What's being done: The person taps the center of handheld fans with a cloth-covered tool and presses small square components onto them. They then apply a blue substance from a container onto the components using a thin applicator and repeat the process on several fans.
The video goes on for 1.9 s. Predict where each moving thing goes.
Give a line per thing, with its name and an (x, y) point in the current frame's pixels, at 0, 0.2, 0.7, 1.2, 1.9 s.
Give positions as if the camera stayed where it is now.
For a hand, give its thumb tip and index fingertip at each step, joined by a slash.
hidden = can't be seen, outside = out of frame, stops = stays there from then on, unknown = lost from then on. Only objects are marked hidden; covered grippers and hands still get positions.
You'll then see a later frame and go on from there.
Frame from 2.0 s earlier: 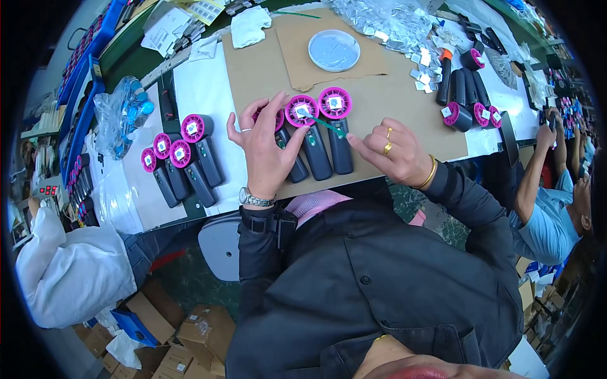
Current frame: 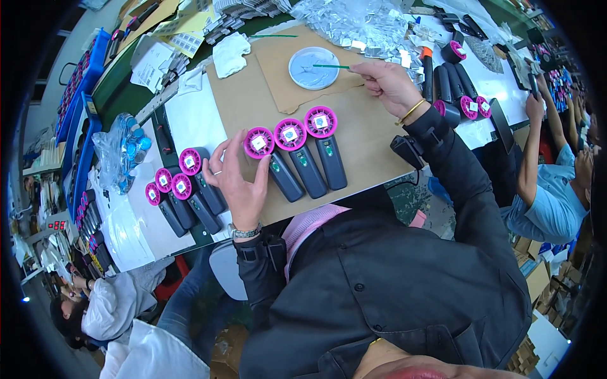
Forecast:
thin green applicator stick: (331, 66) (333, 50) (342, 54) (290, 111) (283, 152)
right hand: (354, 67)/(352, 71) (365, 56)/(359, 60) (371, 59)/(363, 61) (328, 102)/(320, 104) (326, 168)/(302, 160)

